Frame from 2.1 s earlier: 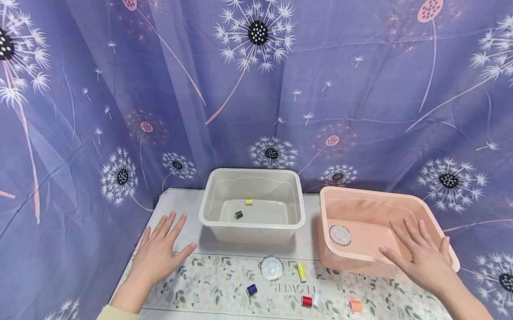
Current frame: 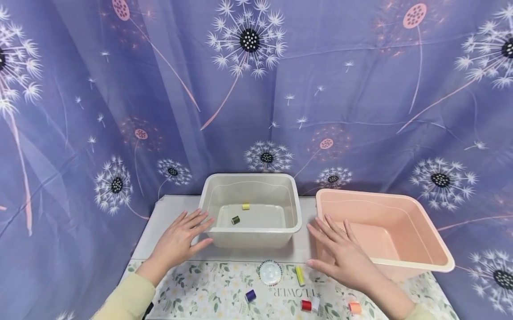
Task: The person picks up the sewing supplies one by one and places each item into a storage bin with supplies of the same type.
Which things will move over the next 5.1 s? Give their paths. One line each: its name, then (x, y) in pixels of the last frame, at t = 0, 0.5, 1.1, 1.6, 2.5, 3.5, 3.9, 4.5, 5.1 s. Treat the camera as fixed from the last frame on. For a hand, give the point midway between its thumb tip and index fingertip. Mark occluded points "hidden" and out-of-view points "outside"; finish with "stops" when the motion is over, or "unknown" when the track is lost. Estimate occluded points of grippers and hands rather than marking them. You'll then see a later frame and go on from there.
right hand: (310, 243) (297, 255) (285, 277) (276, 290) (261, 292) (252, 293) stops

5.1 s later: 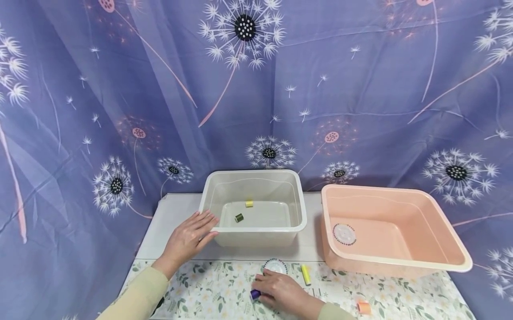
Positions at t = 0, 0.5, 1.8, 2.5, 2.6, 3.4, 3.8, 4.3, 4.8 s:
purple thread spool: (255, 294) (256, 280) (261, 240) (260, 217) (260, 214) (253, 198) (249, 194) stops
right hand: (257, 293) (259, 278) (266, 240) (264, 216) (263, 214) (256, 199) (252, 195) stops

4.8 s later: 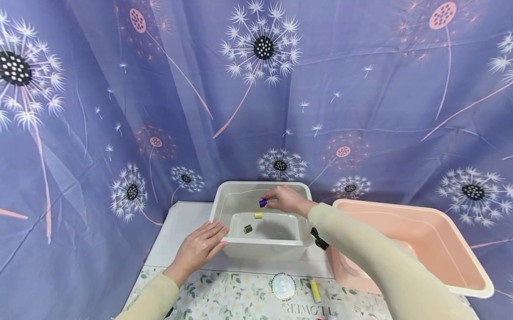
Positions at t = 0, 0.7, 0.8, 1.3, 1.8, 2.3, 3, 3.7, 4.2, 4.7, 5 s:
purple thread spool: (263, 203) (266, 235) stops
right hand: (266, 203) (271, 202) (272, 202) (279, 210) (294, 228) (301, 243) (307, 264) (310, 287) (310, 293) (315, 294) (314, 293)

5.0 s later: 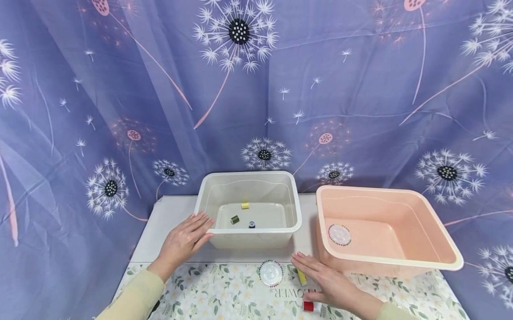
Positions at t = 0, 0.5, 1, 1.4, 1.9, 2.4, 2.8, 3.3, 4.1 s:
long yellow thread spool: (301, 276) (301, 276) (301, 276) (301, 276) (301, 275) (301, 275) (298, 277) (291, 279) (287, 273)
right hand: (299, 279) (298, 278) (299, 278) (298, 276) (298, 274) (298, 275) (295, 277) (289, 278) (285, 273)

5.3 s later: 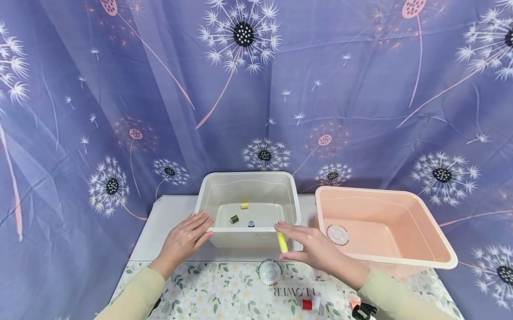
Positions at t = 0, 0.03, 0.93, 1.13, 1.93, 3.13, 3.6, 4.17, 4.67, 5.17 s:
long yellow thread spool: (282, 242) (282, 241) (276, 219) (275, 215) (267, 204) (255, 193) (251, 191) (250, 193) (251, 194) (255, 218)
right hand: (280, 243) (280, 242) (274, 220) (273, 217) (265, 206) (254, 194) stops

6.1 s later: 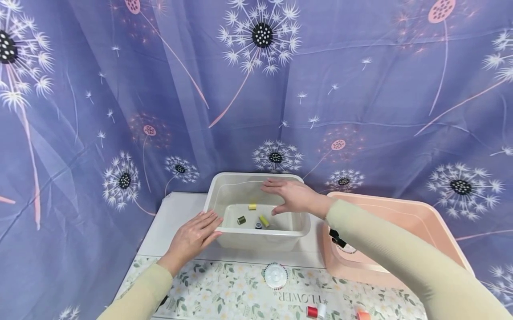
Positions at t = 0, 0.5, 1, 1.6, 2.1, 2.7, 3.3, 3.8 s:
right hand: (269, 202) (275, 209) (283, 220) (290, 233) (295, 242) (300, 255) (302, 263) (302, 270)

